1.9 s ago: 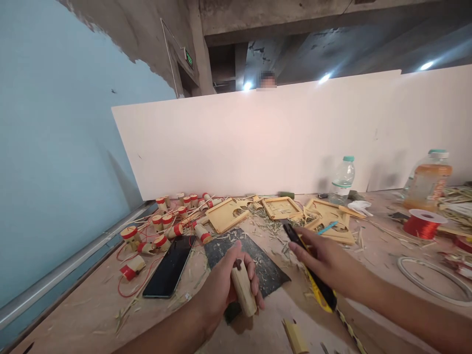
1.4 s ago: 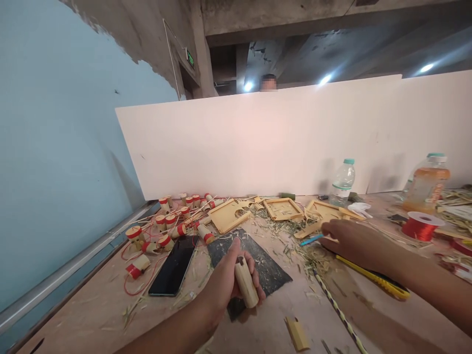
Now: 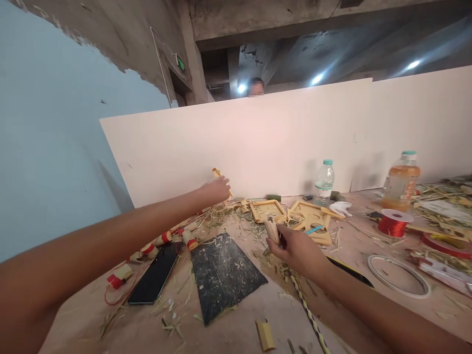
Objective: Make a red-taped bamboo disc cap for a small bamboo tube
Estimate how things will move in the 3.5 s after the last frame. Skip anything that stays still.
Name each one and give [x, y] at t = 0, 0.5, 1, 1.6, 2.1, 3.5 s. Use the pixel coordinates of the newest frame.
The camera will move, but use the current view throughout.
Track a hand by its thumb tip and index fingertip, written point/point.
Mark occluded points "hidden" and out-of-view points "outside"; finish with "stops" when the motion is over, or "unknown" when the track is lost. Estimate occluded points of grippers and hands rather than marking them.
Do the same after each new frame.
short bamboo tube: [272, 231] [278, 228] [275, 230] [270, 236] [252, 302] [251, 317]
yellow cardboard tray with a round hole: [220, 180] [227, 205] [242, 287] [243, 285] [240, 324] [232, 309]
left hand: [234, 200]/[236, 193] [214, 212]/[234, 211] [211, 302]/[237, 278] [205, 296]/[235, 277] outside/[250, 298] [235, 301]/[249, 282]
right hand: [270, 242]/[273, 238] [272, 238]/[275, 232] [270, 241]/[273, 236] [262, 247]/[266, 244] [251, 325]/[250, 311] [247, 345]/[249, 329]

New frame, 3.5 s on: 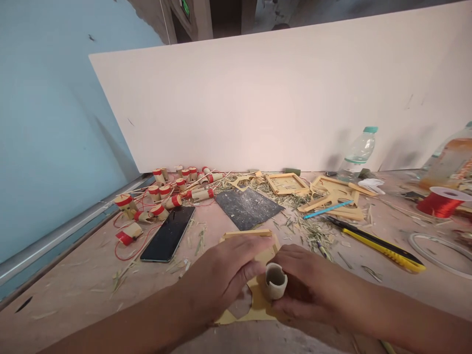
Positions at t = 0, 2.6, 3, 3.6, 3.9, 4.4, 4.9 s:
yellow pencil with purple dots: [388, 346] hidden [334, 168] [345, 287] [349, 285] [360, 269] [366, 277]
left hand: [264, 265]/[277, 246] [276, 290]/[284, 266] [279, 302]/[284, 268] [278, 299]/[285, 271] [277, 301]/[283, 274] [279, 300]/[287, 275] [279, 305]/[288, 275]

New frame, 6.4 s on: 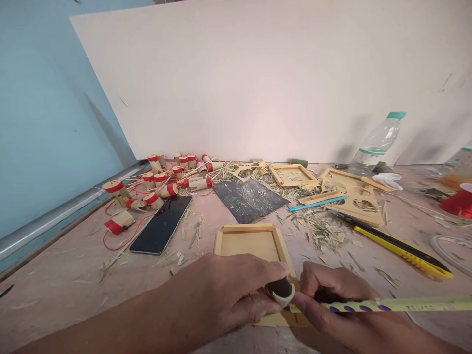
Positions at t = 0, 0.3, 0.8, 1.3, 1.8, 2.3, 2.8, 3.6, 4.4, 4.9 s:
yellow pencil with purple dots: [383, 306] [379, 313] [383, 314] [386, 315] [389, 317] [396, 295] [395, 278] [376, 262] [345, 240] [313, 223]
left hand: [273, 309]/[286, 280] [275, 310]/[288, 280] [273, 309]/[290, 283] [277, 309]/[293, 285] [275, 308]/[291, 283] [275, 309]/[290, 281] [277, 306]/[294, 281] [281, 312]/[294, 292] [281, 311]/[293, 294] [281, 313]/[290, 296]

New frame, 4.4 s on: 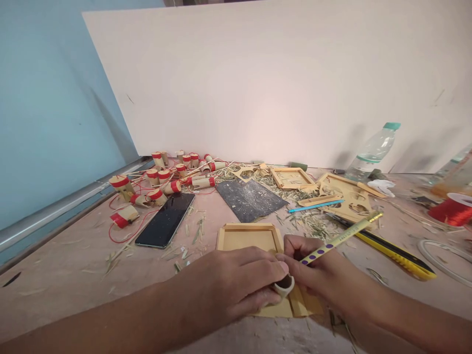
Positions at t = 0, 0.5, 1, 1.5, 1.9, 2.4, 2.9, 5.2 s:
yellow pencil with purple dots: [341, 239] [312, 222] [290, 213] [277, 210] [265, 211] [253, 212] [246, 215] hidden
left hand: [281, 301]/[292, 286] [280, 303]/[289, 288] [281, 302]/[288, 287] [283, 305]/[289, 284] [284, 304]/[286, 279] [284, 306]/[282, 288] [285, 302]/[284, 285] [286, 301]/[285, 293]
right hand: [271, 257]/[294, 271] [261, 257]/[287, 260] [260, 259]/[280, 258] [252, 260]/[271, 253] [249, 258]/[266, 254] [240, 266]/[252, 267] [241, 274]/[249, 271] unknown

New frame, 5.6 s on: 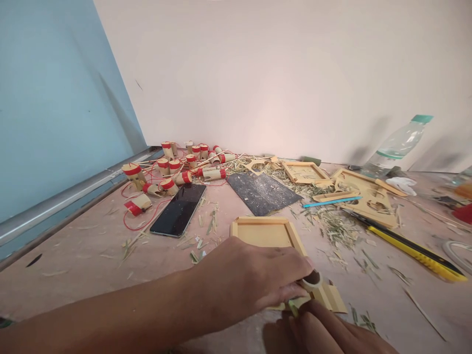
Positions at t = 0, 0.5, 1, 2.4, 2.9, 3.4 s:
short bamboo tube: [310, 279] [309, 277] [310, 281] [224, 180] [227, 193] [229, 189]
left hand: [310, 295]/[308, 284] [310, 296]/[308, 284] [307, 293]/[313, 282] [230, 188]/[227, 176] [232, 188]/[238, 185] [254, 225]/[256, 224]

